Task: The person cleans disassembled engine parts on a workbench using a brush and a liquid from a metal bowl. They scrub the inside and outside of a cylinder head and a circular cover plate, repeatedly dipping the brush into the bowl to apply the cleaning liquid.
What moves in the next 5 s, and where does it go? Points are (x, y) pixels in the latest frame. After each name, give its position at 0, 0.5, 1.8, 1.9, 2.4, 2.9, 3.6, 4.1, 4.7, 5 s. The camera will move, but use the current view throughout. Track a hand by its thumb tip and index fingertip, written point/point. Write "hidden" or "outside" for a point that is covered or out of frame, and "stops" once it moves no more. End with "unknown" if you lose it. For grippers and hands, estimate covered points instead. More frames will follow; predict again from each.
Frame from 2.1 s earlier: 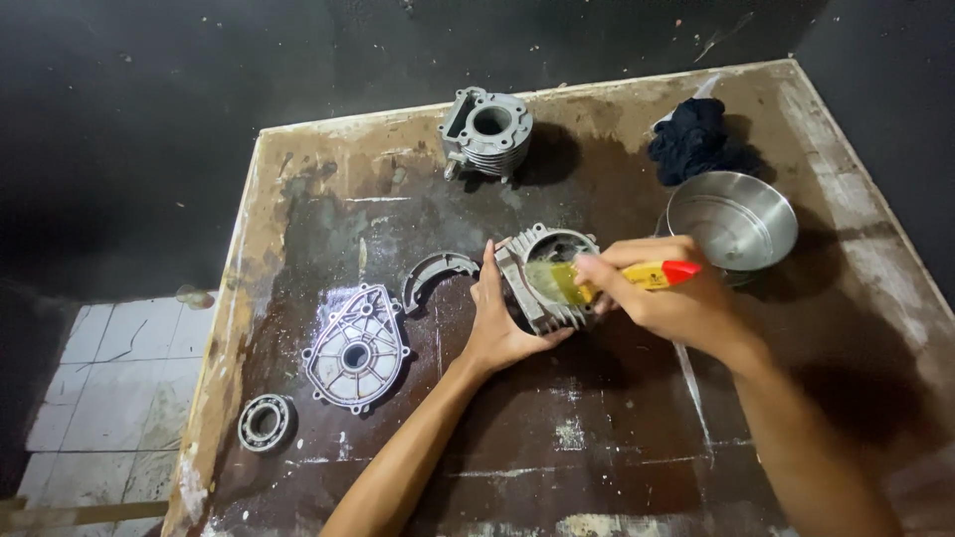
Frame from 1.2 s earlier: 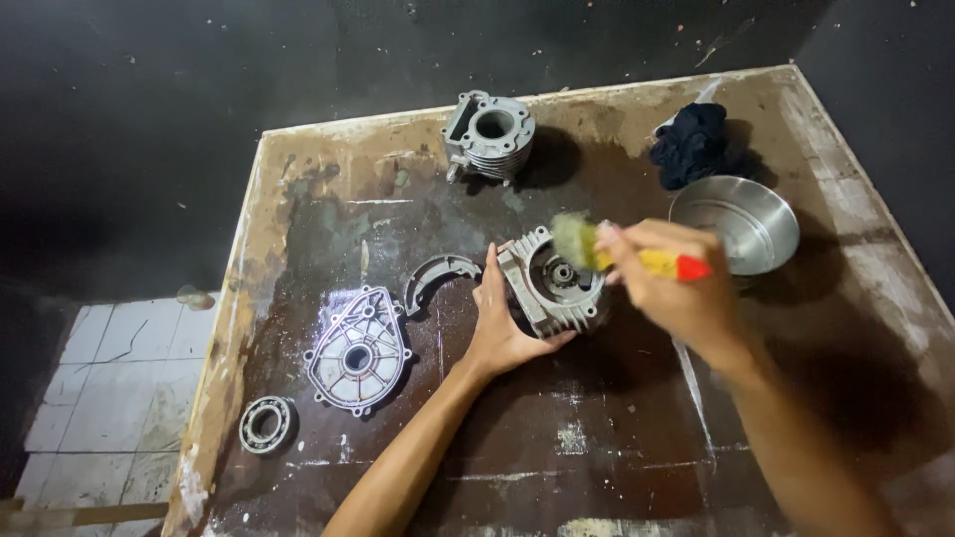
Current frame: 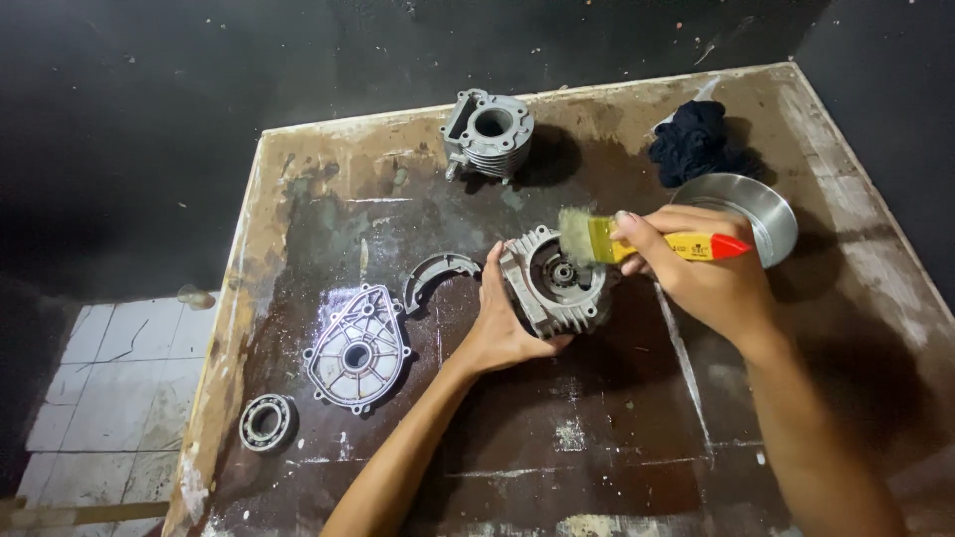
yellow paintbrush with red tip: (651, 242) (694, 235) (812, 204) (804, 213) (787, 227) (770, 228) (755, 233) (661, 216) (608, 252) (594, 276)
grey metal cylinder head: (554, 282) (552, 280) (543, 268) (545, 268) (531, 274) (526, 273) (522, 277) (541, 281) (539, 284) (535, 295)
left hand: (565, 343)/(495, 240) (562, 333)/(507, 241) (569, 303)/(535, 212) (559, 294)/(525, 222) (516, 281)/(471, 243) (492, 281)/(487, 257) (488, 285)/(483, 261) (506, 288)/(495, 257) (495, 280)/(493, 258) (484, 285)/(483, 268)
right hand: (624, 228)/(619, 242) (672, 206)/(667, 226) (823, 163)/(802, 195) (813, 180)/(797, 207) (789, 212)/(799, 215) (770, 214)/(769, 229) (763, 222)/(755, 241) (666, 196)/(667, 209) (604, 236)/(604, 246) (612, 257)/(606, 269)

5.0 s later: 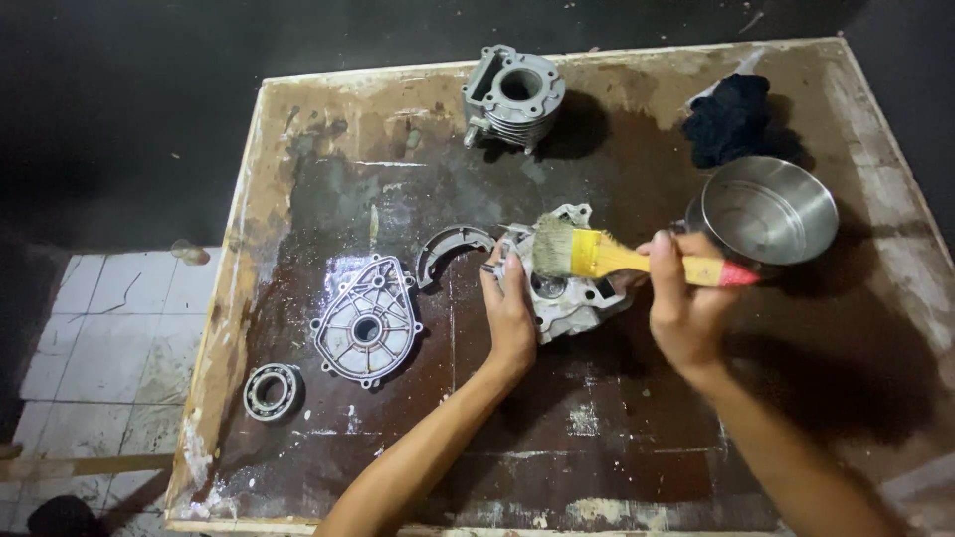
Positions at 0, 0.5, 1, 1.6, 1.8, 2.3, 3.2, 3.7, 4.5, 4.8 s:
yellow paintbrush with red tip: (639, 261) (601, 195) (664, 237) (692, 279) (707, 282) (674, 291) (677, 293) (699, 276) (651, 300) (641, 302)
grey metal cylinder head: (563, 274) (567, 257) (570, 248) (574, 252) (589, 262) stops
left hand: (510, 262)/(508, 242) (543, 274)/(514, 249) (591, 317)/(527, 246) (574, 316)/(536, 248) (590, 332)/(563, 261) (592, 322)/(560, 259) (593, 327)/(525, 235) (589, 324)/(534, 244) stops
right hand: (662, 242)/(651, 255) (630, 165)/(618, 189) (678, 219)/(669, 233) (711, 270)/(702, 280) (734, 264)/(714, 276) (694, 282)/(682, 286) (696, 280)/(690, 289) (725, 269)/(704, 272) (664, 280)/(645, 284) (653, 291)/(638, 287)

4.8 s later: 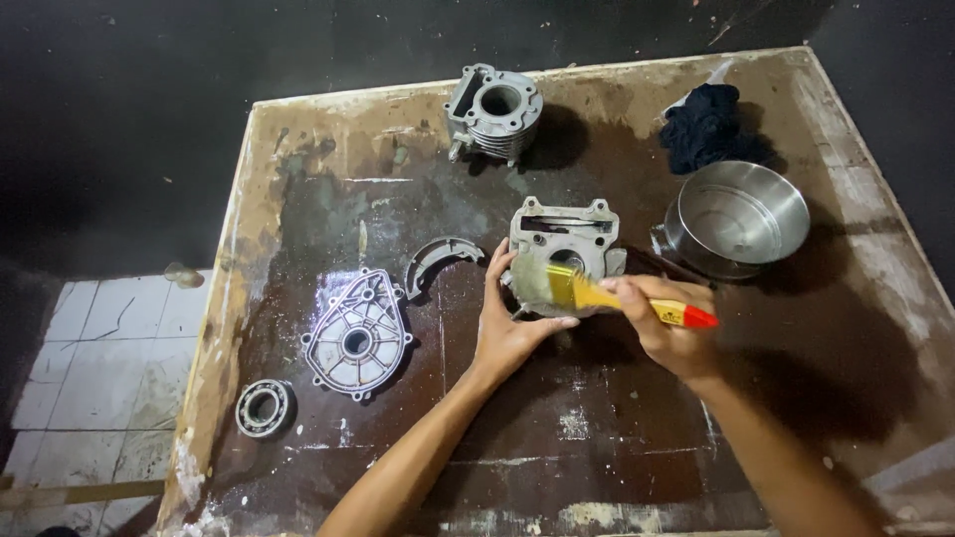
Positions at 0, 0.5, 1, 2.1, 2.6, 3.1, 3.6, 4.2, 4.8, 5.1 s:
yellow paintbrush with red tip: (615, 298) (610, 304) (685, 273) (690, 256) (625, 248) (610, 228) (714, 218) (791, 200) (671, 255) (665, 267)
right hand: (625, 288)/(612, 284) (620, 293)/(608, 293) (712, 251)/(686, 264) (712, 246)/(693, 246) (634, 262)/(630, 246) (628, 228)/(611, 224) (749, 194)/(723, 212) (816, 171)/(798, 199) (697, 244)/(676, 252) (686, 260)/(669, 262)

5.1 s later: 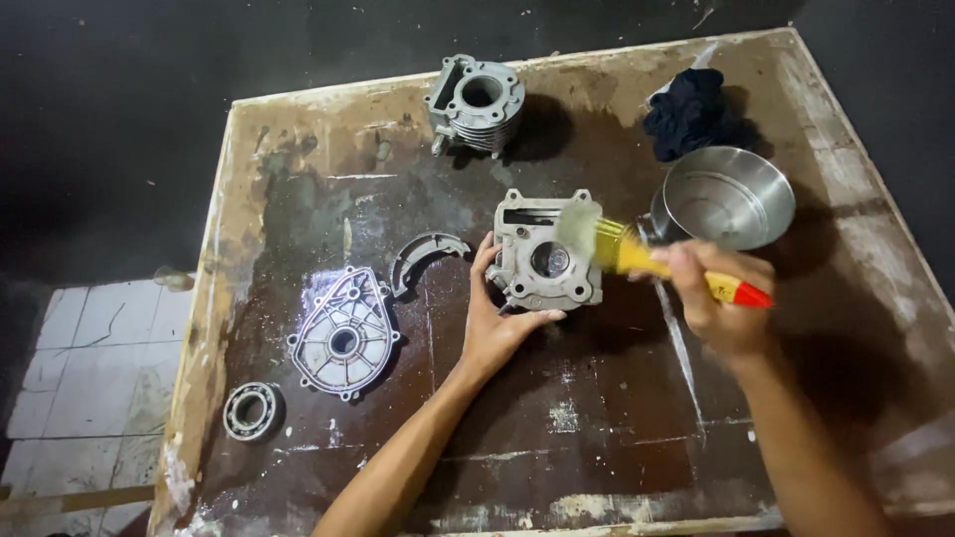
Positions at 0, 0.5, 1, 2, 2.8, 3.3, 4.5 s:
yellow paintbrush with red tip: (658, 260) (653, 268) (619, 285) (666, 265) (682, 250) (677, 270) (662, 272)
right hand: (679, 252)/(662, 255) (668, 259)/(654, 264) (626, 283)/(618, 280) (693, 244)/(671, 257) (701, 239)/(675, 252) (700, 239)/(673, 258) (683, 243)/(659, 261)

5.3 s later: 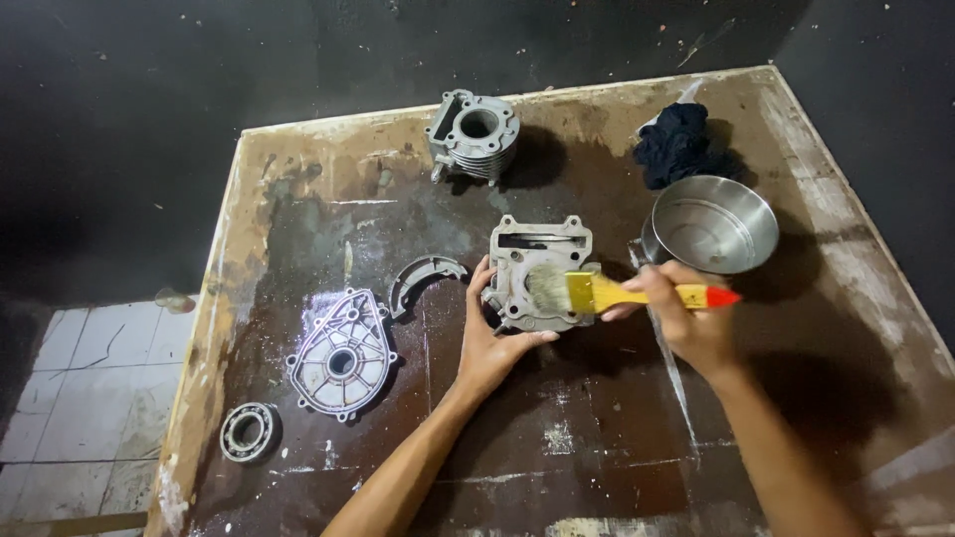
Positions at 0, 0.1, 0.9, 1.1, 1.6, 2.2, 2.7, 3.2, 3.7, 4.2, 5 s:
yellow paintbrush with red tip: (631, 294) (639, 287) (626, 294) (648, 272) (645, 284) (636, 285) (622, 298) (634, 282) (622, 298) (628, 290) (627, 291)
right hand: (657, 271)/(640, 283) (654, 268)/(637, 280) (653, 272)/(634, 281) (670, 265)/(646, 270) (658, 271)/(639, 278) (649, 275)/(629, 281) (649, 279)/(631, 286) (650, 279)/(635, 286) (633, 287)/(621, 293) (646, 281)/(630, 284) (640, 283)/(624, 286)

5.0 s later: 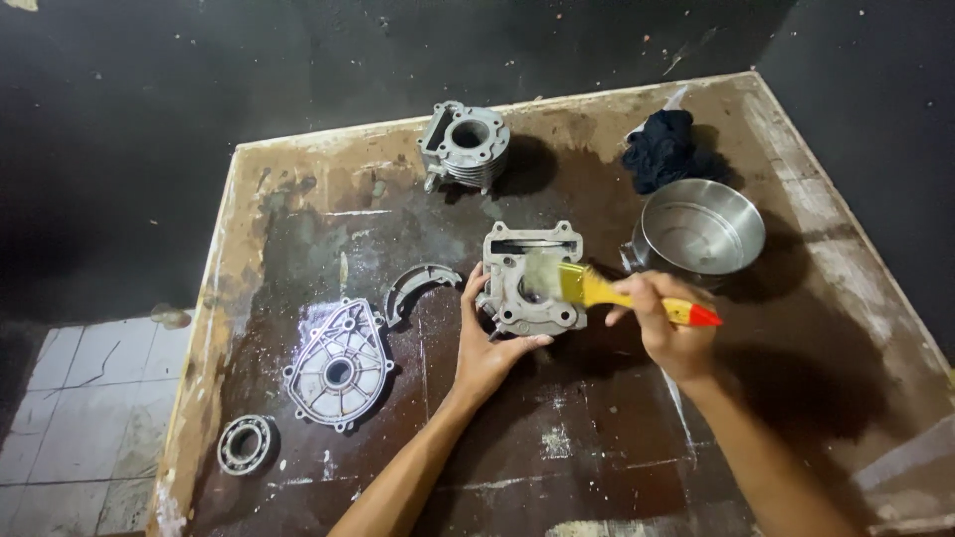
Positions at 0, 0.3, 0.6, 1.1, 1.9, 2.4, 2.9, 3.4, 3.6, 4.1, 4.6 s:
yellow paintbrush with red tip: (619, 294) (620, 296) (622, 299) (586, 311) (578, 305) (660, 282) (668, 295) (664, 282) (652, 290) (603, 323) (761, 221)
right hand: (631, 286)/(616, 290) (630, 293)/(617, 296) (631, 288)/(619, 296) (599, 309)/(587, 310) (588, 320)/(580, 314) (676, 268)/(655, 281) (699, 258)/(674, 276) (690, 259)/(667, 272) (666, 272)/(644, 288) (619, 298)/(608, 310) (781, 190)/(767, 214)

